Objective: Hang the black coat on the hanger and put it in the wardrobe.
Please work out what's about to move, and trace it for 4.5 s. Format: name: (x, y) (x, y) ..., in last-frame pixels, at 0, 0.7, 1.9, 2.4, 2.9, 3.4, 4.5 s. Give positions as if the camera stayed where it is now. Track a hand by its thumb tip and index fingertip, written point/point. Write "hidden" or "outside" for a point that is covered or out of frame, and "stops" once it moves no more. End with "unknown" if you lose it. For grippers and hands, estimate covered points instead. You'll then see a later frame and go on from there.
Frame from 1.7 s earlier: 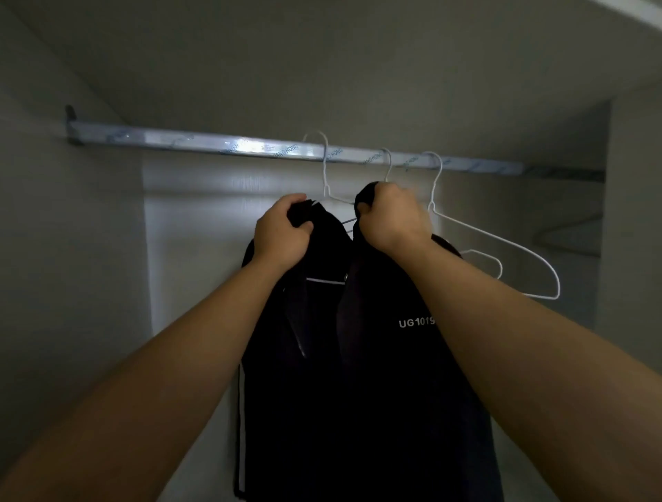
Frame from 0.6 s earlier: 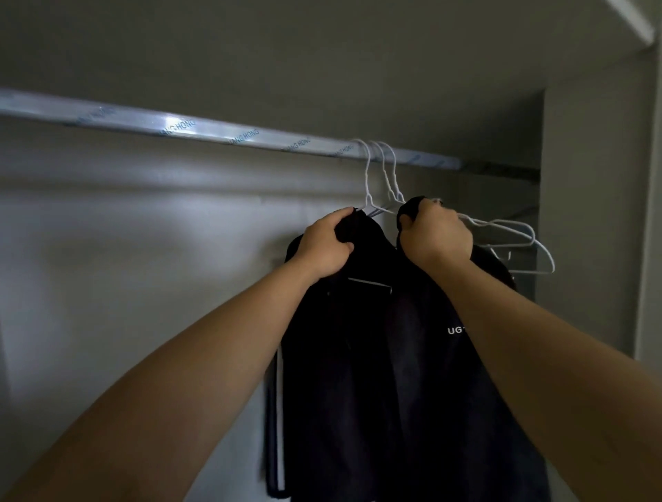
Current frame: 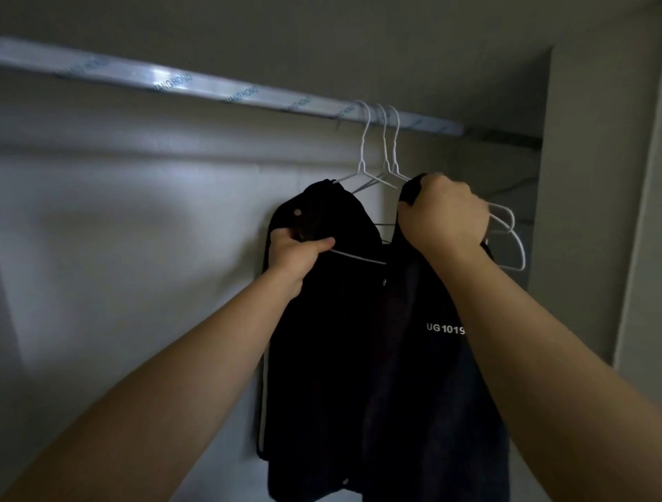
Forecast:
black coat with white sleeve stripes: (383, 347) (353, 360) (341, 321) (364, 335) (372, 342) (365, 337) (368, 330)
white wire hanger: (364, 219) (360, 220) (381, 241) stops
left hand: (335, 238)/(306, 230) (312, 303)/(314, 284) (349, 432)/(360, 427) (369, 451)/(366, 439) (354, 463)/(351, 448) (338, 450)/(346, 454) (351, 472)/(347, 471)
right hand: (416, 201)/(419, 205) (370, 253)/(404, 250) (388, 401)/(406, 396) (378, 373)/(375, 375) (372, 379)/(384, 371) (362, 417)/(358, 411) (355, 481)/outside

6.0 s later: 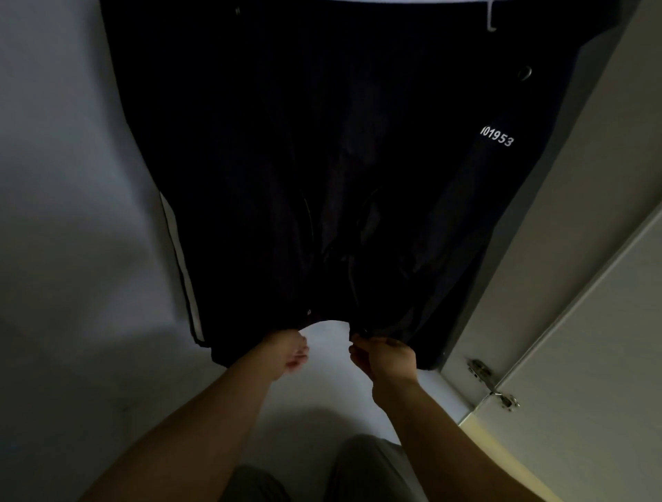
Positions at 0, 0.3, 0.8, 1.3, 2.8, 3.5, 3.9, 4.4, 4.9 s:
black coat with white sleeve stripes: (346, 155) (335, 158) (343, 162) (356, 159) (364, 160) (318, 387) (318, 378) (285, 351) (302, 380)
left hand: (303, 344)/(307, 345) (293, 336)/(288, 337) (311, 353)/(305, 351) (324, 339)/(322, 335) (318, 324)/(315, 321) (275, 348)/(276, 345) (241, 354)/(239, 363) (174, 281)/(176, 274) (286, 302)/(242, 234)
right hand: (357, 339)/(363, 333) (352, 337)/(359, 333) (352, 341)/(356, 336) (347, 343)/(349, 339) (332, 341)/(332, 340) (356, 367)/(370, 370) (334, 391)/(349, 419) (307, 331)/(306, 296) (237, 251)/(236, 235)

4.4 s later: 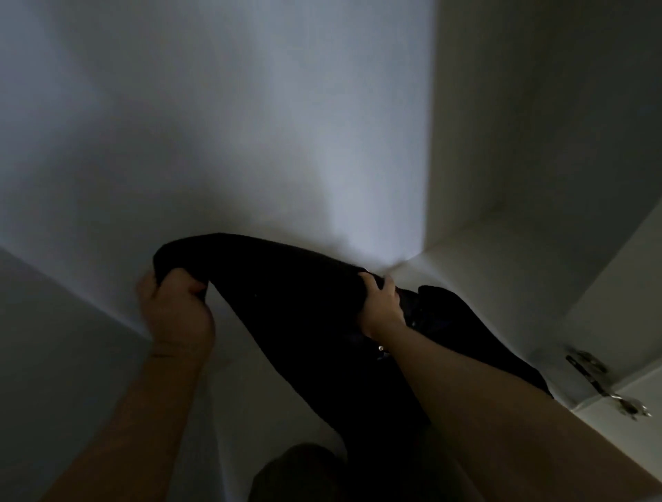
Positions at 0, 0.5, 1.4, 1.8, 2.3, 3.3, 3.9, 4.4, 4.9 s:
black coat with white sleeve stripes: (336, 342) (354, 383) (312, 372) (267, 342) (266, 330) (221, 324) (210, 304) (335, 254) (432, 302)
left hand: (204, 274)/(205, 267) (331, 294)/(276, 214) (260, 224)/(277, 201) (109, 46)/(122, 95) (165, 132)/(119, 60) (80, 70)/(87, 111) outside/(11, 43) outside outside
right hand: (363, 313)/(360, 275) (270, 235)/(270, 216) (310, 250)/(274, 222) (313, 300)/(320, 274) (266, 120)/(262, 135) (249, 267)/(307, 254) (285, 225)/(277, 240) unknown

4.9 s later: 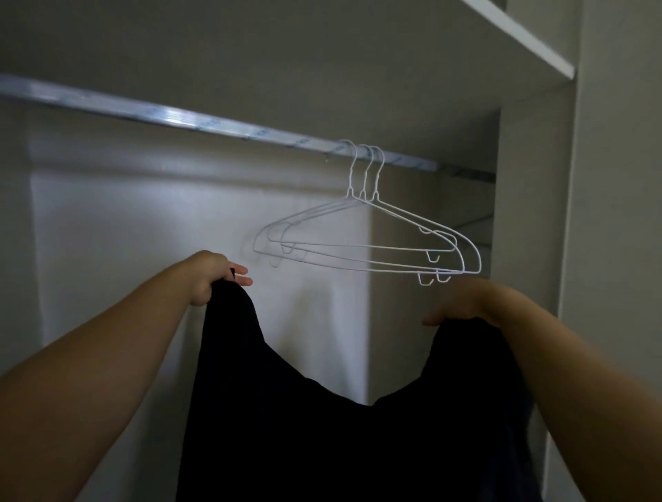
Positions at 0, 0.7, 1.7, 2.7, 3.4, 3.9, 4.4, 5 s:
black coat with white sleeve stripes: (357, 445) (332, 428) (300, 422) (284, 408) (269, 371) (270, 347) (300, 321) (304, 305)
white wire hanger: (350, 238) (315, 242) (299, 286) (230, 275) (223, 286) (247, 271) (281, 230) (309, 203)
left hand: (223, 285)/(244, 279) (230, 303)/(221, 298) (180, 276)/(181, 275) (236, 221)/(216, 235) (244, 231)/(209, 251) (273, 217)/(246, 242) (291, 186)/(281, 208) (279, 182)/(275, 179)
right hand: (421, 321)/(437, 305) (422, 238)/(407, 265) (401, 265)/(403, 287) (345, 291)/(377, 305) (326, 214)/(336, 239) (285, 206)/(283, 227) (310, 214)/(319, 216) (346, 198)/(347, 196)

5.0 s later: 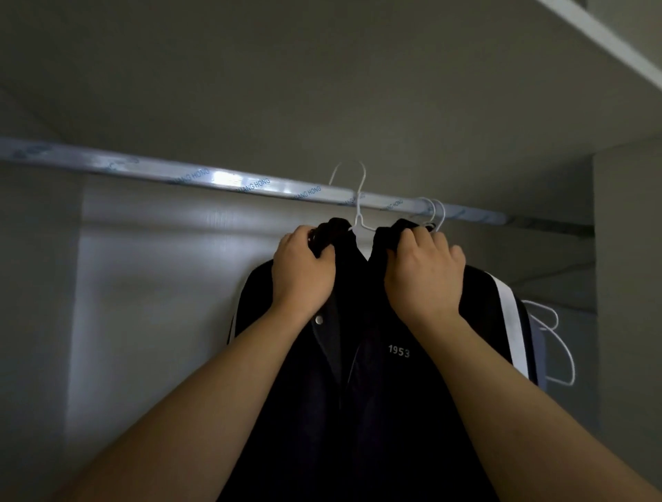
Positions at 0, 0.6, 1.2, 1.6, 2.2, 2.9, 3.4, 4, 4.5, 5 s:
black coat with white sleeve stripes: (357, 398) (354, 428) (333, 416) (330, 432) (315, 454) (336, 436) (345, 419) (340, 423) (337, 432) (340, 439)
white wire hanger: (359, 264) (350, 290) (342, 295) (334, 304) (326, 299) stops
left hand: (328, 244)/(324, 242) (331, 291)/(317, 264) (331, 265)/(312, 266) (306, 278)/(296, 265) (277, 372)/(268, 361) outside outside outside outside outside
right hand: (406, 263)/(409, 261) (375, 280)/(393, 283) (368, 236)/(379, 239) (334, 322)/(337, 294) (324, 430)/(343, 412) outside outside outside outside outside

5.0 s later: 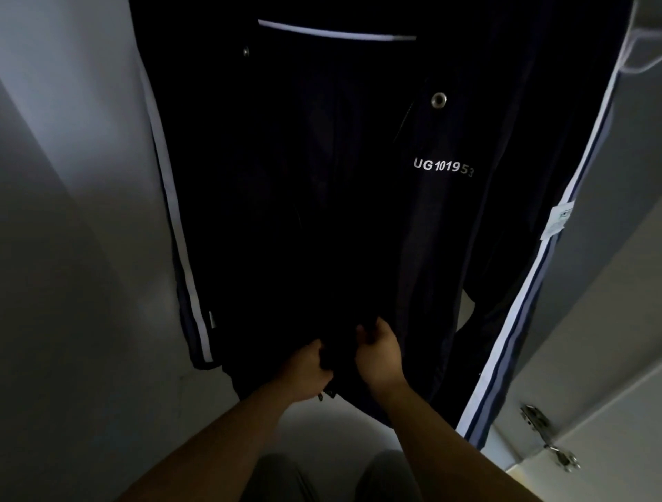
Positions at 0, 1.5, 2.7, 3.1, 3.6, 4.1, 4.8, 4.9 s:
left hand: (332, 368)/(334, 342) (344, 347)/(337, 338) (295, 382)/(292, 373) (322, 363)/(314, 351) (325, 359)/(319, 348) (331, 363)/(318, 344) (327, 371)/(322, 356) (324, 370)/(322, 356)
right hand: (361, 327)/(357, 318) (339, 362)/(335, 374) (341, 382)/(336, 377) (342, 380)/(339, 372) (339, 375)/(339, 369) (340, 373)/(340, 366) (337, 377)/(335, 370) (336, 374)/(336, 368)

